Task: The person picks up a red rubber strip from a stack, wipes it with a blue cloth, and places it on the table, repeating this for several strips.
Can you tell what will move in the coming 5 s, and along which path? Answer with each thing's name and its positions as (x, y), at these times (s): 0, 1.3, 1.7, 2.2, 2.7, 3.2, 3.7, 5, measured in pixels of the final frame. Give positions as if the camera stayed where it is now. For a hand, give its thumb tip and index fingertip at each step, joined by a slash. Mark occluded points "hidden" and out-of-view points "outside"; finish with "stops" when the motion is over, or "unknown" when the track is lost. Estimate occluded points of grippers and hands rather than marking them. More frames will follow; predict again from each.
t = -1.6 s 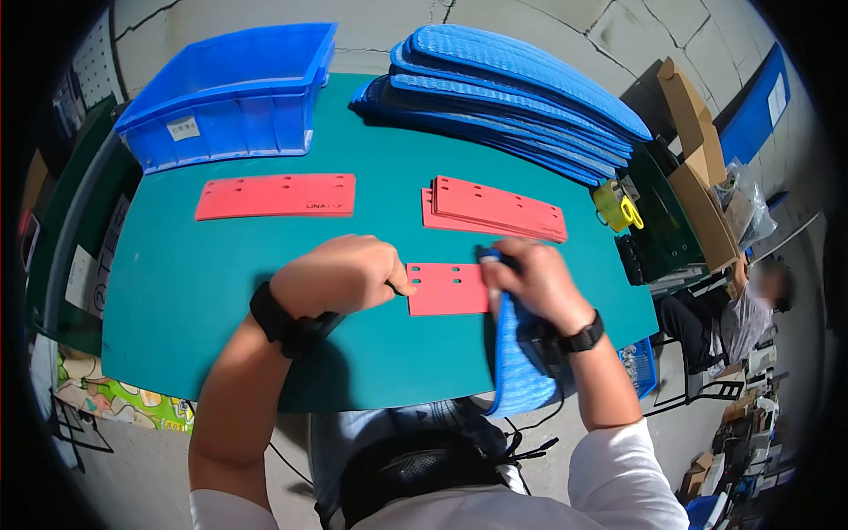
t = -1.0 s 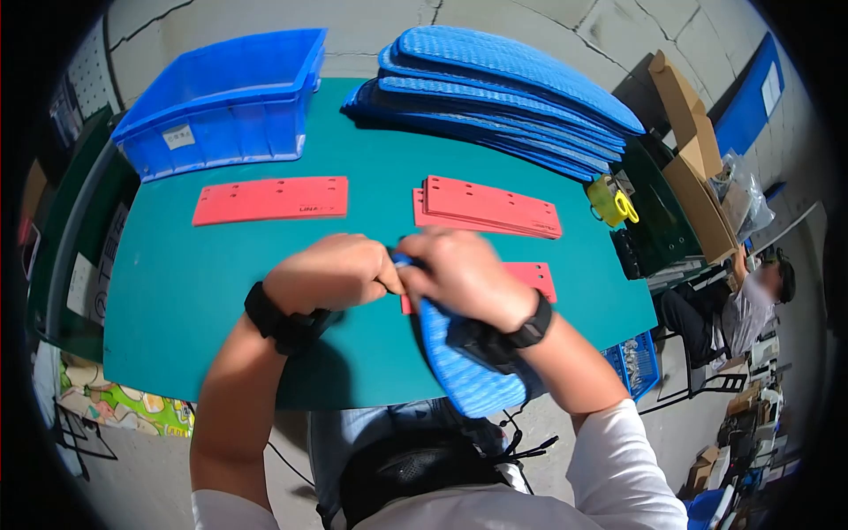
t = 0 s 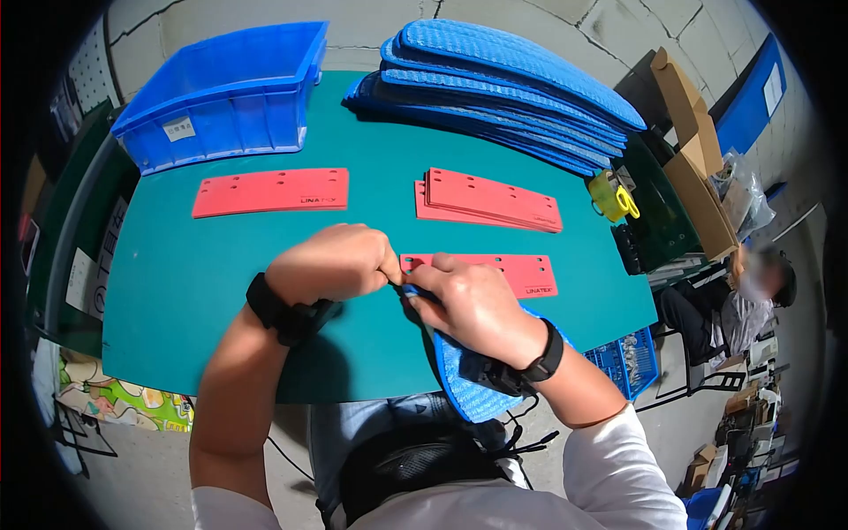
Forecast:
blue cloth pad: (474, 378) (568, 350) (546, 344) (565, 354) (565, 357) (567, 354) (465, 362) (565, 350)
red rubber strip: (493, 272) (490, 275) (486, 276) (494, 270) (494, 277) (482, 275) (510, 265) (476, 273)
left hand: (376, 283)/(398, 281) (405, 309)/(414, 274) (408, 306)/(414, 277) (425, 287)/(433, 257) (421, 327)/(440, 297) (389, 298)/(399, 265) (371, 293)/(394, 294) (390, 301)/(393, 295)
right hand: (417, 300)/(418, 284) (572, 259)/(575, 251) (534, 251)/(537, 252) (576, 263)/(577, 256) (575, 262)/(576, 260) (574, 260)/(574, 254) (405, 264)/(411, 254) (555, 268)/(559, 257)

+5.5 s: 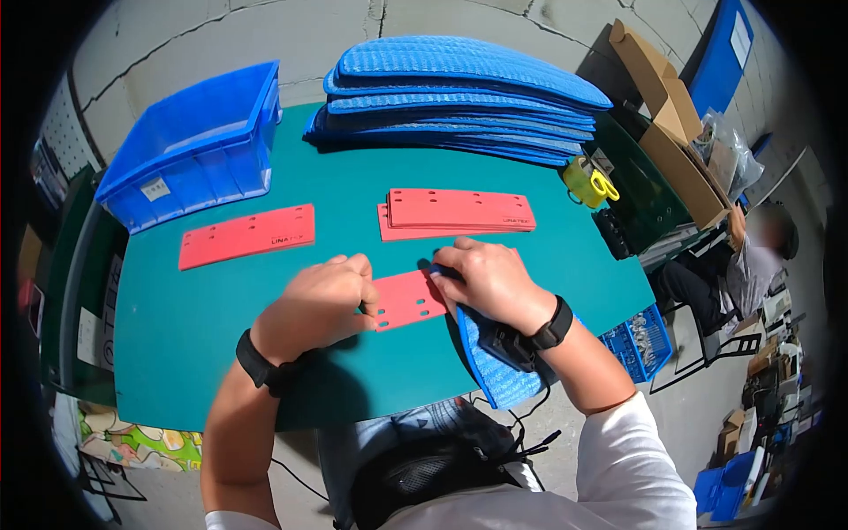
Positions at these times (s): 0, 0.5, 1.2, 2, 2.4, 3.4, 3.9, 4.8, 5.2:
blue cloth pad: (493, 364) (550, 349) (552, 339) (553, 339) (553, 338) (554, 337) (552, 337) (554, 335) (552, 344)
red rubber strip: (432, 294) (468, 282) (411, 289) (263, 224) (261, 228) (260, 229) (245, 235) stops
red rubber strip: (462, 208) (462, 208) (462, 208) (462, 208) (462, 208) (462, 208) (462, 208) (459, 285) (460, 292)
left hand: (366, 326)/(366, 318) (388, 328)/(396, 293) (345, 297)/(351, 262) (220, 251)/(234, 197) (228, 258)/(241, 211) (233, 260)/(246, 215) (348, 245)/(355, 183) (389, 325)/(413, 269) (371, 311)/(387, 276)
right hand: (441, 277)/(443, 267) (541, 252)/(541, 251) stops

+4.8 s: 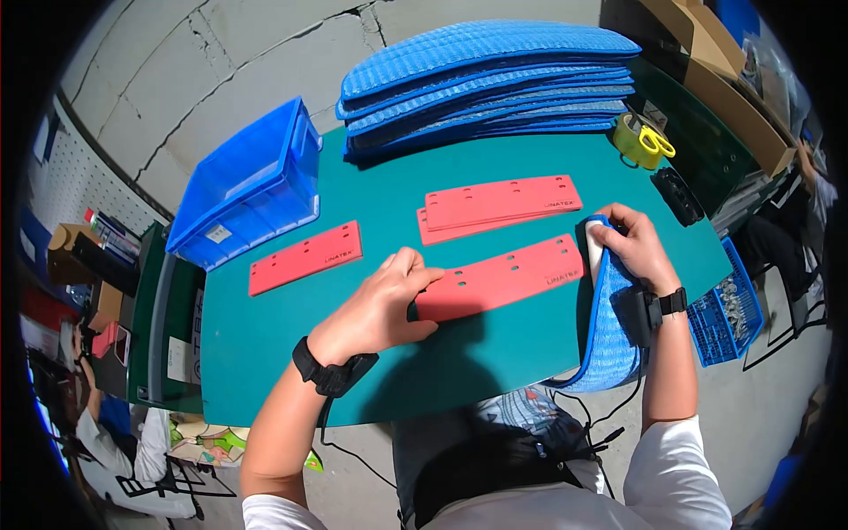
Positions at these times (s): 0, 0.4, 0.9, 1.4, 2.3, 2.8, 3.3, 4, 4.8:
blue cloth pad: (610, 325) (610, 334) (609, 329) (484, 378) (483, 381) (569, 343) (551, 362) (515, 373) (525, 368)
red rubber strip: (501, 280) (499, 288) (493, 290) (520, 278) (515, 278) (491, 291) (487, 290) (525, 272) (475, 292)
left hand: (426, 328)/(442, 272) (408, 316)/(421, 281) (402, 320)/(415, 306) (391, 321)/(413, 314) (389, 316)/(412, 311) (395, 315)/(414, 308) (389, 311)/(409, 308) (396, 313)/(413, 309) (400, 315)/(410, 309)
right hand: (595, 227)/(594, 227) (590, 230)/(589, 230) (584, 228)/(586, 225) (410, 292)/(419, 285) (413, 292)/(420, 285) (541, 245)/(546, 233) (520, 282)/(521, 265) (446, 286)/(449, 274) (471, 273)/(480, 265)

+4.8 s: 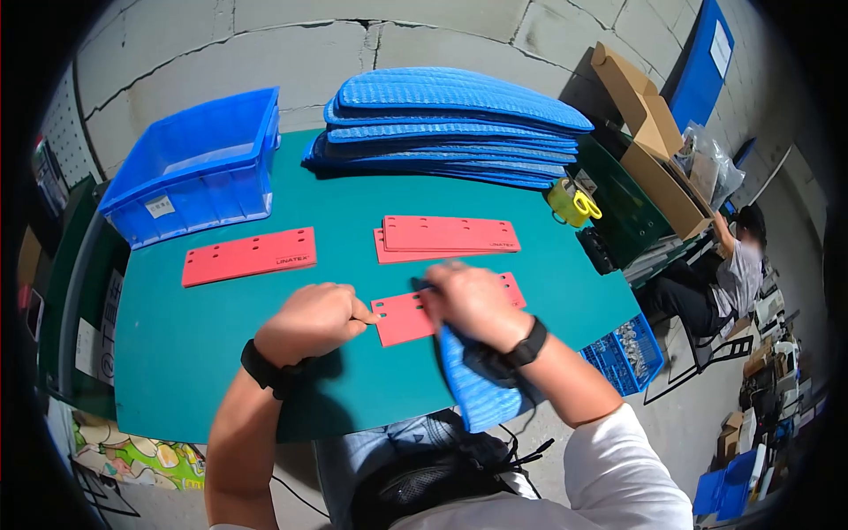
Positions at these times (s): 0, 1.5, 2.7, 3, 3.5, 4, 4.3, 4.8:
blue cloth pad: (474, 382) (537, 364) (544, 364) (545, 361) (478, 358) (505, 363) (503, 354) (470, 371)
red rubber strip: (431, 311) (449, 306) (418, 298) (416, 295) (417, 295) (418, 296) (416, 296) (403, 299)
left hand: (360, 326)/(367, 322) (364, 341)/(368, 321) (363, 298)/(372, 297) (351, 314)/(347, 284) (351, 325)/(340, 291) stops
right hand: (428, 294)/(436, 288) (519, 277)/(523, 268) (534, 273)/(534, 275) (533, 273)/(533, 275) (425, 261)/(430, 246) (465, 271)/(467, 259) (468, 260)/(470, 248) (412, 280)/(415, 273)

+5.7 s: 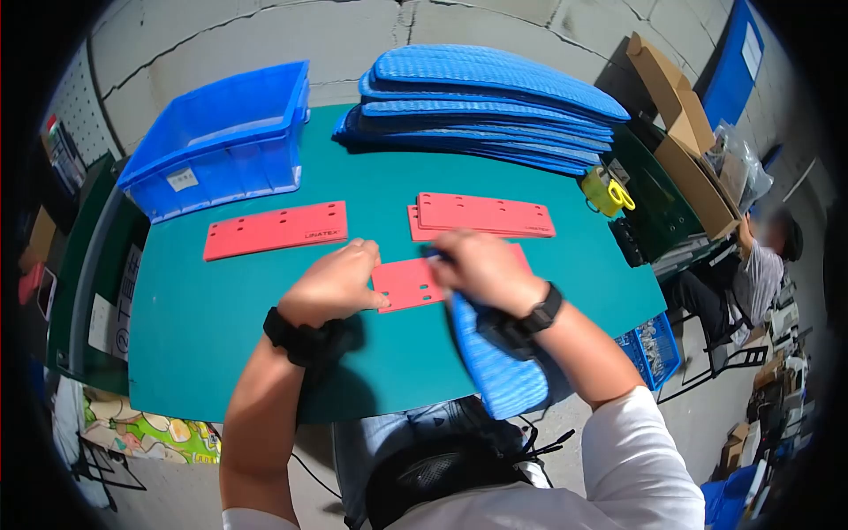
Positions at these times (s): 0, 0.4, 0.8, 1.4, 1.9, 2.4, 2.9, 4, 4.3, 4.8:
blue cloth pad: (493, 360) (492, 357) (532, 347) (561, 344) (561, 339) (565, 341) (561, 342) (567, 330) (565, 335) (565, 339)
red rubber strip: (435, 280) (430, 280) (446, 277) (468, 282) (454, 308) (297, 206) (283, 225) (274, 227) stops
red rubber strip: (486, 215) (486, 215) (486, 215) (486, 215) (486, 215) (486, 215) (486, 215) (495, 251) (486, 297) (484, 297)
left hand: (382, 307)/(366, 268) (383, 306)/(368, 268) (384, 307)/(364, 270) (373, 278)/(376, 267) (425, 338)/(444, 287) (279, 233)/(292, 176) (254, 252)/(264, 204) (449, 274)/(454, 224) (430, 331)/(445, 275) (393, 323)/(413, 301)
right hand: (437, 264)/(435, 252) (438, 255)/(444, 248) (489, 249)/(492, 244) (551, 247)/(549, 245) (552, 247)/(550, 242) (553, 248)/(550, 243) (552, 249)/(550, 245) (567, 241)/(564, 237) (566, 240)/(560, 238) (558, 243)/(554, 243)

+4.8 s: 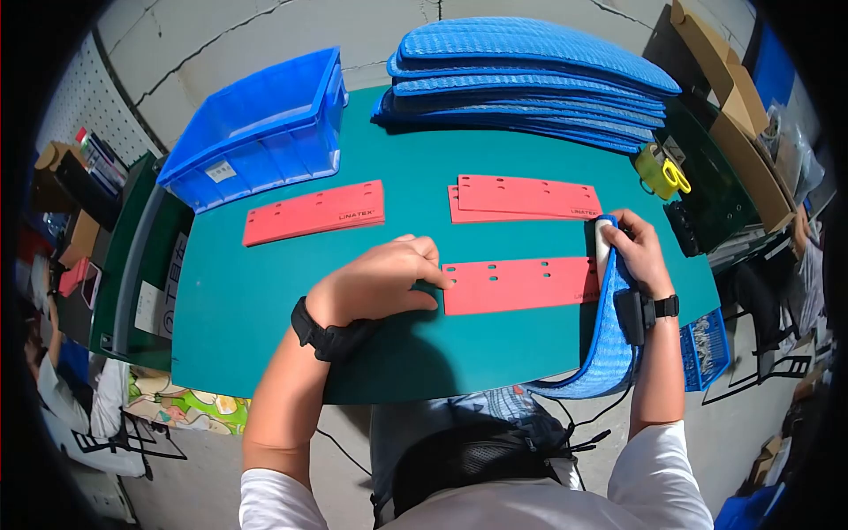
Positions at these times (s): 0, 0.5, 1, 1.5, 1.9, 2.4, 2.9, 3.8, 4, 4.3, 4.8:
blue cloth pad: (610, 334) (497, 375) (595, 344) (546, 356) (587, 339) (523, 366) (606, 346) (618, 349) (618, 337) (529, 366) (619, 345)
red rubber strip: (525, 284) (552, 279) (525, 287) (504, 291) (521, 286) (560, 271) (521, 282) (523, 281) (525, 280) (553, 264) (522, 280)
left hand: (425, 309)/(447, 287) (419, 314)/(435, 301) (419, 307)/(438, 297) (419, 300)/(439, 298) (414, 302)/(412, 300) (420, 305)/(435, 300) stops
right hand: (606, 227)/(603, 227) (445, 293)/(451, 281) (595, 252)/(600, 239) (513, 258)/(520, 244) (576, 241)/(581, 228) (478, 272)/(483, 261) (597, 242)/(602, 236) (618, 257)/(623, 248) (620, 248)/(625, 235) (471, 281)/(473, 262) (610, 241)/(614, 228)

